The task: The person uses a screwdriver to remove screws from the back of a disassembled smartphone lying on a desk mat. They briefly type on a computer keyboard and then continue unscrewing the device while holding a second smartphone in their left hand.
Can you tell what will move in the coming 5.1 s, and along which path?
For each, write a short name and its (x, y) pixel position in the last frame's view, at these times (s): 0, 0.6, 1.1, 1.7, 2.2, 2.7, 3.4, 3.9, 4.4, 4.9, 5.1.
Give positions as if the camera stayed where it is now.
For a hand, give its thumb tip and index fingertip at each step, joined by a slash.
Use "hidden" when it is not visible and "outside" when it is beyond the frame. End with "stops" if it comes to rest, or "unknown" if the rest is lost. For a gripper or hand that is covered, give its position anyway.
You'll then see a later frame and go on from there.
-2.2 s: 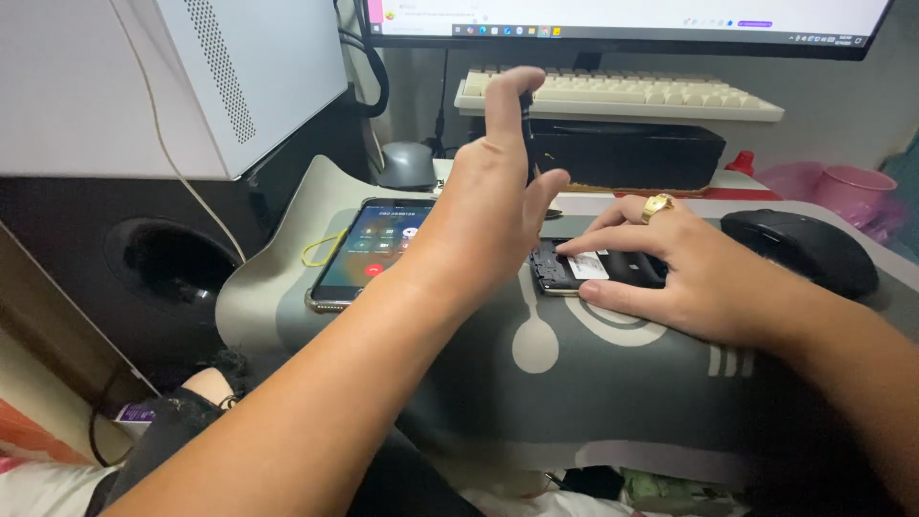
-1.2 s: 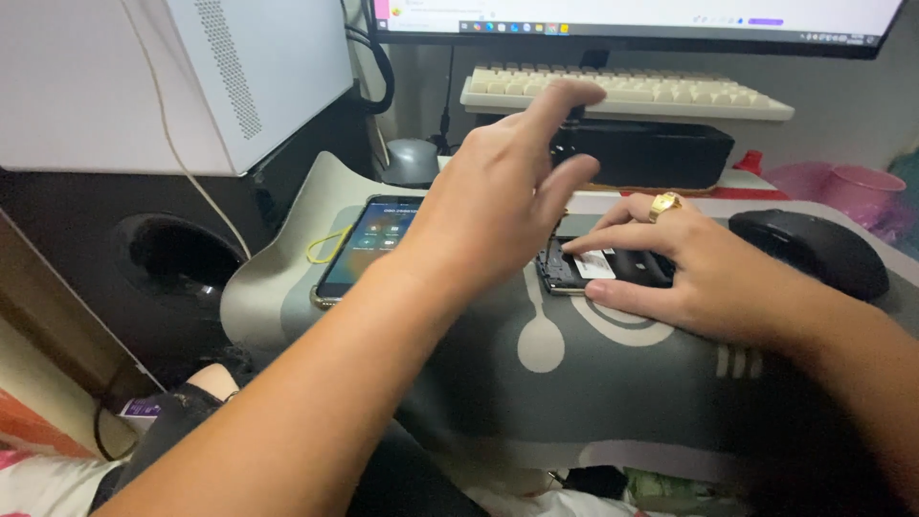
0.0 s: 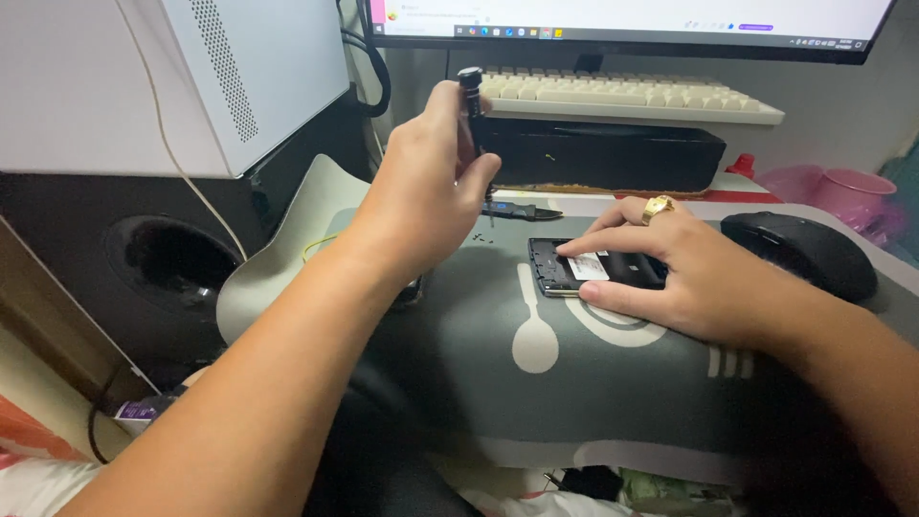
black precision screwdriver: (478, 141) (504, 138) (547, 171) (579, 178) (572, 180) (568, 181) (482, 145) (457, 119) (545, 184) (562, 184) (563, 168)
left hand: (491, 160)/(478, 129) (509, 164)/(495, 74) (550, 201)/(563, 105) (589, 189)/(615, 115) (579, 194)/(604, 103) (582, 199)/(600, 96) (492, 173)/(491, 136) (476, 136)/(461, 120) (557, 209)/(558, 114) (543, 208)/(593, 111) (566, 178)/(586, 109)

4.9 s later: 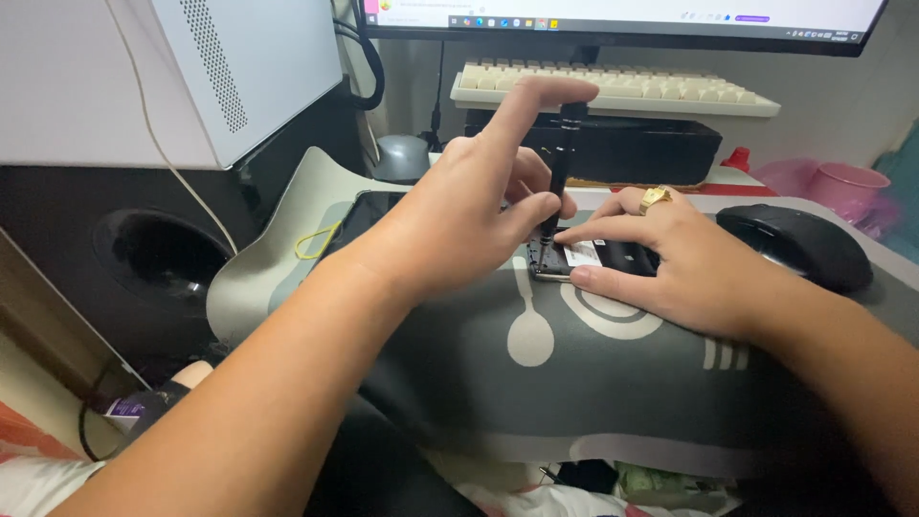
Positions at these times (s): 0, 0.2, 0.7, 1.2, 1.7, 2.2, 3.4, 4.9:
black precision screwdriver: (559, 175) (559, 159) (554, 162) (542, 161) (475, 138) (509, 131) (579, 186) (515, 150)
disassembled black smartphone: (612, 256) (612, 256) (612, 256) (612, 256) (612, 256) (612, 256) (680, 295) (615, 270)
left hand: (539, 200)/(589, 101) (562, 169)/(583, 99) (550, 176)/(576, 93) (550, 190)/(553, 74) (491, 147)/(471, 139) (526, 147)/(516, 130) (593, 201)/(585, 193) (550, 141)/(531, 115)
right hand: (578, 279)/(556, 248) (576, 278)/(556, 248) (577, 279)/(557, 248) (577, 279)/(555, 246) (578, 279)/(556, 246) (579, 280)/(556, 248) (616, 246)/(600, 237) (570, 305)/(558, 247)

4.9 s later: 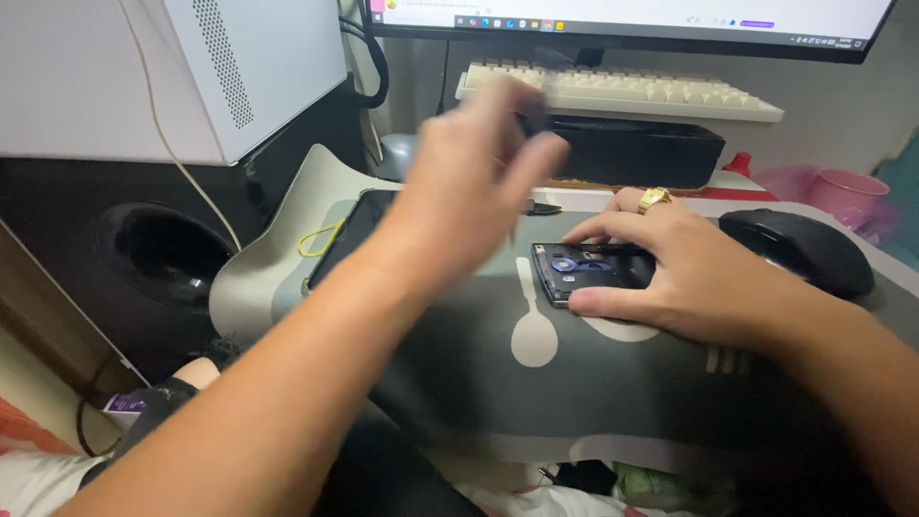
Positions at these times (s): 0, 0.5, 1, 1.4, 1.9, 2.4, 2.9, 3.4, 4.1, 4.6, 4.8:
black precision screwdriver: (523, 151) (461, 157) (497, 145) (524, 160) (530, 162) (546, 162) (506, 138) (529, 156) (568, 142) (559, 139) (560, 133)
left hand: (558, 142)/(539, 116) (474, 163)/(460, 154) (512, 142)/(485, 129) (540, 160)/(509, 117) (541, 166)/(521, 116) (554, 172)/(555, 97) (516, 144)/(497, 58) (541, 170)/(541, 92) (589, 134)/(608, 91) (574, 128)/(607, 81) (551, 138)/(603, 77)
right hand: (574, 307)/(562, 248) (558, 279)/(556, 238) (576, 246)/(569, 227) (577, 241)/(577, 237) (579, 243)/(581, 243) (581, 245)/(581, 245) (569, 255)/(560, 238) (565, 254)/(556, 248) (567, 250)/(547, 247) stops

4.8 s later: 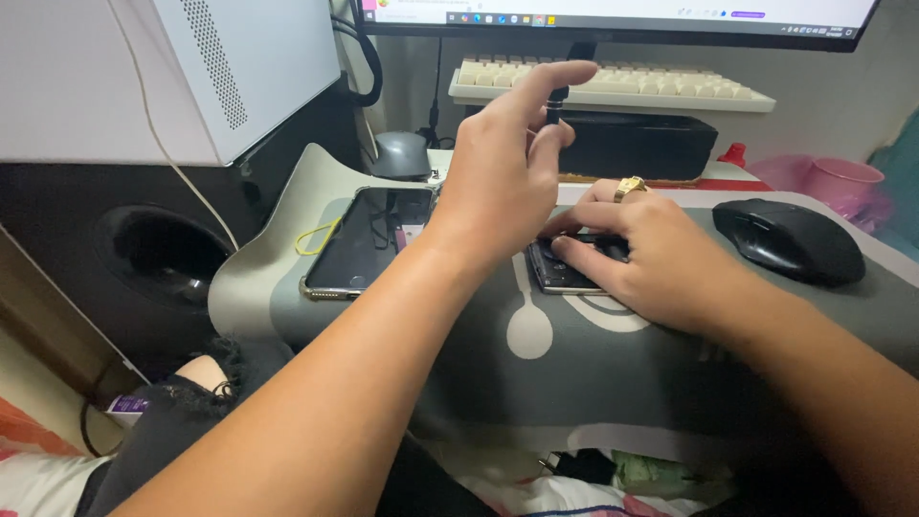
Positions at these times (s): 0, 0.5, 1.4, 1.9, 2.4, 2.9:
black precision screwdriver: (550, 129) (551, 132) (459, 154) (502, 151) (521, 153) (527, 151)
left hand: (541, 135)/(590, 73) (558, 139)/(592, 81) (463, 141)/(463, 90) (510, 121)/(484, 82) (532, 130)/(508, 95) (540, 128)/(521, 79)
right hand: (555, 247)/(541, 245) (555, 247)/(540, 245) (560, 240)/(537, 244) (566, 240)/(555, 226) (569, 237)/(574, 238) (572, 238)/(576, 241)

